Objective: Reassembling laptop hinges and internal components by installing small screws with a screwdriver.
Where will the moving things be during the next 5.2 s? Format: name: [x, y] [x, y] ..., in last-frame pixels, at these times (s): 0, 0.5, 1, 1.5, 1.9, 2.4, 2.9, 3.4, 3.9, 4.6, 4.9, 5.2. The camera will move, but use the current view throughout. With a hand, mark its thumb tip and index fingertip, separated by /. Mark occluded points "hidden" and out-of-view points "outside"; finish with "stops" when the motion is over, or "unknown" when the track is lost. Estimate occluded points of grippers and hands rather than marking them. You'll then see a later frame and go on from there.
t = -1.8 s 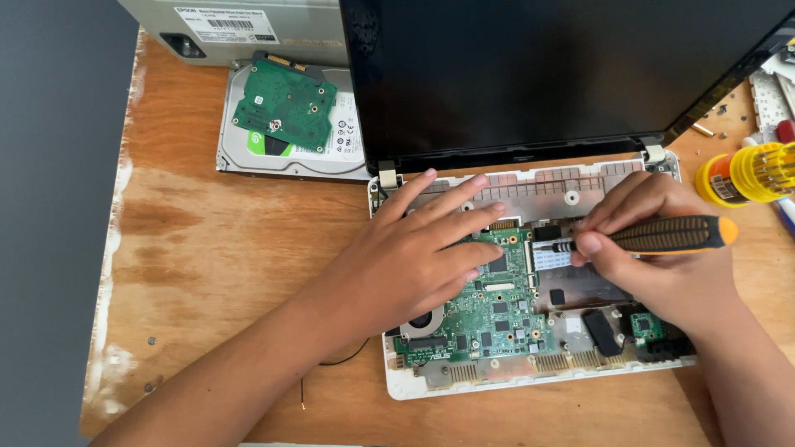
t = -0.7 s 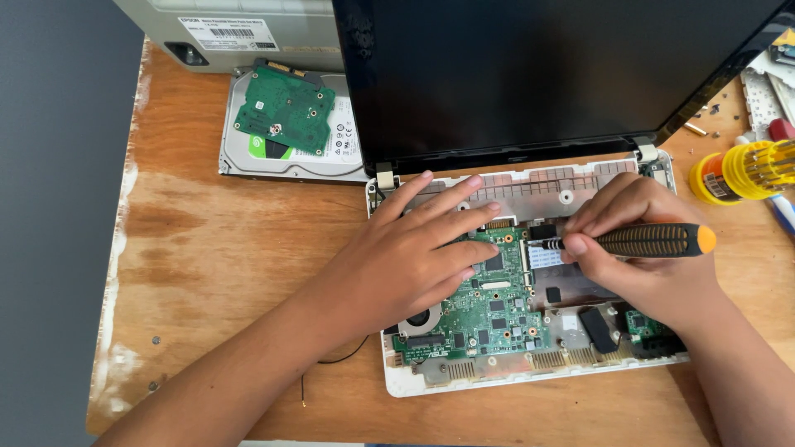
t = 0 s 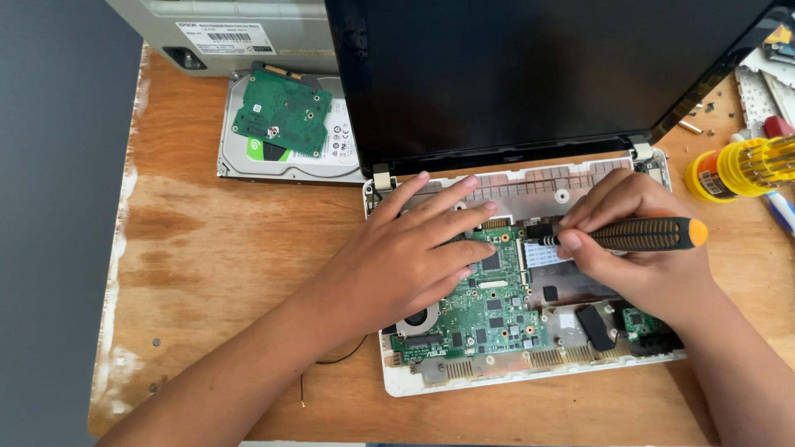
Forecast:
black and orange screwdriver: [621, 236] [619, 234] [621, 250] [619, 252] [620, 251] [614, 245] [599, 237] [596, 243] [600, 249] [604, 246] [600, 235] [603, 231]
right hand: [562, 237]/[587, 232] [564, 238]/[588, 235] [563, 257]/[588, 253] [562, 259]/[587, 255] [559, 259]/[586, 255] [554, 247]/[581, 245] [546, 236]/[569, 237] [543, 246]/[565, 245] [545, 256]/[570, 260] [545, 252]/[570, 253] [543, 236]/[567, 237] [546, 231]/[571, 233]

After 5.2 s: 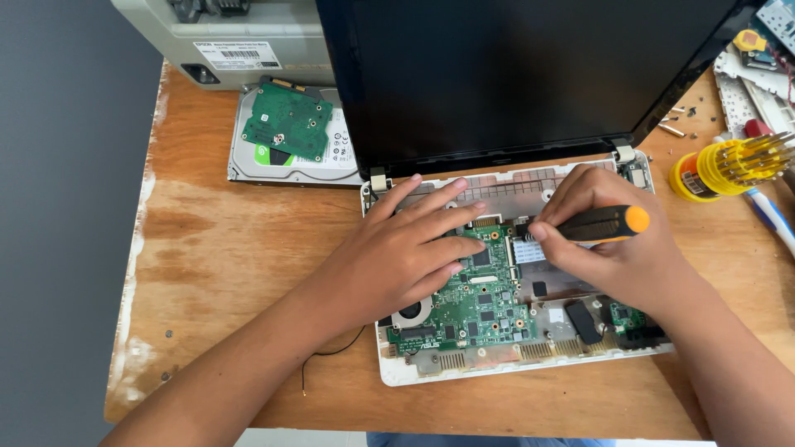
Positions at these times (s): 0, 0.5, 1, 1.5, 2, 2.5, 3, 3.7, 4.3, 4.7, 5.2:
black and orange screwdriver: [584, 226] [586, 226] [583, 238] [580, 258] [580, 247] [583, 249] [589, 261] [586, 267] stops
right hand: [531, 227]/[555, 228] [536, 228]/[559, 229] [529, 244]/[553, 242] [528, 258]/[551, 256] [528, 245]/[548, 240] [534, 253]/[556, 249] [539, 269]/[558, 266] [535, 276]/[556, 274] [536, 275]/[556, 273] stops

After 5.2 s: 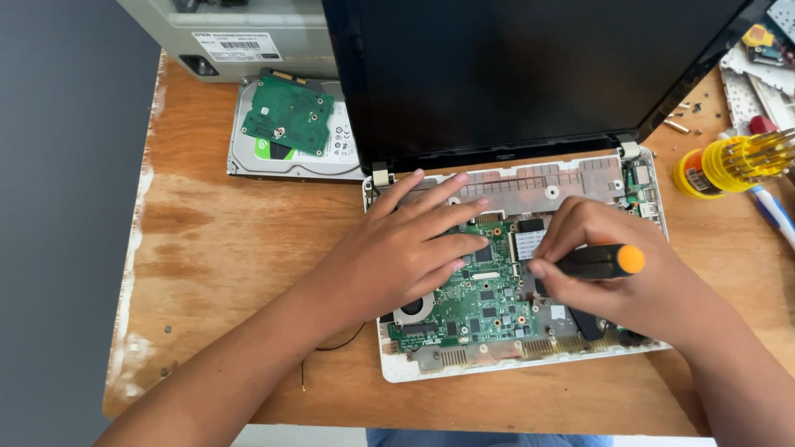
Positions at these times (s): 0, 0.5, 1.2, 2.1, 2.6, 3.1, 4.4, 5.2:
black and orange screwdriver: [584, 262] [569, 277] [576, 284] [598, 211] [588, 209] [601, 213] [573, 235] [576, 231]
left hand: [461, 265]/[484, 245] [462, 278]/[484, 245] [460, 279]/[484, 244] [464, 283]/[465, 249] stops
right hand: [535, 267]/[556, 265] [524, 299]/[530, 272] [530, 304]/[533, 288] [555, 217]/[583, 201] [539, 205]/[568, 204] [549, 211]/[579, 208] [522, 232]/[547, 229] [527, 227]/[554, 226]

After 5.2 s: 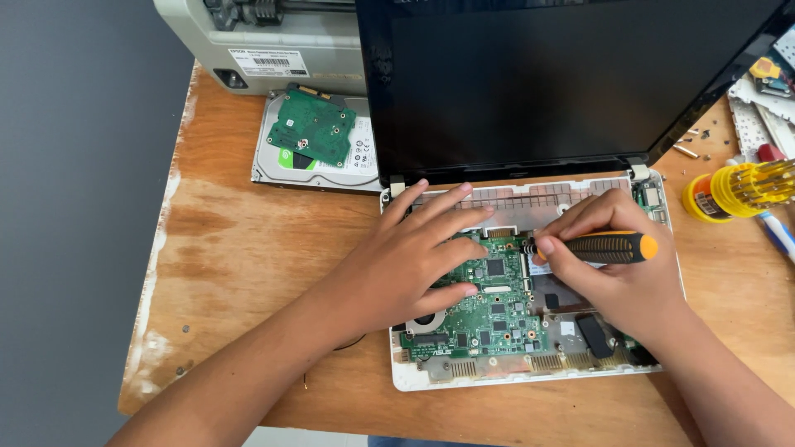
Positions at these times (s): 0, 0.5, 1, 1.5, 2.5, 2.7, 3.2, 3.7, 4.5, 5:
black and orange screwdriver: [588, 247] [587, 244] [589, 243] [593, 241] [585, 236] [585, 238] [587, 235] [609, 225] [594, 245] [595, 237]
right hand: [539, 241]/[566, 242] [539, 242]/[565, 241] [541, 238]/[572, 238] [544, 238]/[574, 235] [537, 254]/[566, 228] [536, 257]/[564, 233] [537, 253]/[567, 232] [557, 235]/[586, 221] [549, 250]/[579, 232] [547, 251]/[580, 232]

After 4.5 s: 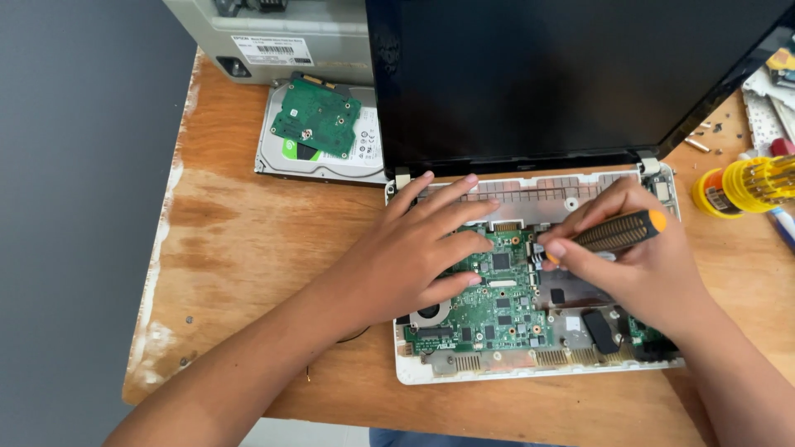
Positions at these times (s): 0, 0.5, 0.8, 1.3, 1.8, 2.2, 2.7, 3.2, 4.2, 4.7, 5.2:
black and orange screwdriver: [600, 238] [601, 230] [601, 242] [591, 253] [588, 259] [580, 266] [583, 263] [575, 264] [564, 259] [563, 250] [568, 250]
right hand: [553, 243]/[585, 225] [551, 244]/[586, 225] [552, 247]/[588, 230] [547, 277]/[574, 250] [543, 277]/[570, 255] [538, 282]/[563, 267] [541, 280]/[562, 263] [535, 279]/[555, 258] [515, 257]/[547, 253] [516, 254]/[542, 247] [518, 250]/[550, 244]

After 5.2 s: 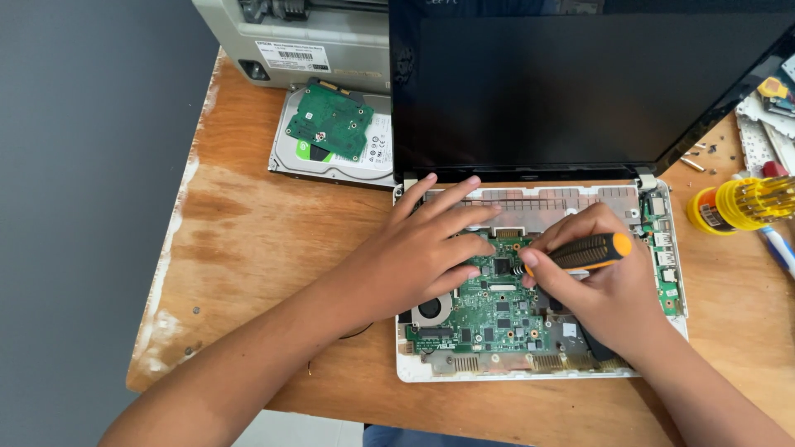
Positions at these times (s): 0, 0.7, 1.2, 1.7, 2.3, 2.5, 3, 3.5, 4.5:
black and orange screwdriver: [571, 256] [571, 252] [572, 259] [559, 270] [562, 267] [572, 257] [602, 229] [499, 215] [485, 217]
left hand: [476, 273]/[487, 258] [477, 273]/[487, 256] [475, 272]/[487, 256] [473, 272]/[484, 257] [475, 275]/[494, 225] [476, 276]/[494, 226] [424, 184]/[431, 152] [436, 188]/[386, 99] [454, 213]/[387, 96]
right hand: [523, 255]/[555, 250] [521, 261]/[548, 249] [523, 262]/[552, 252] [511, 273]/[539, 258] [513, 268]/[544, 257] [528, 260]/[553, 245] [563, 242]/[584, 210] [478, 237]/[524, 172] [472, 239]/[511, 192]

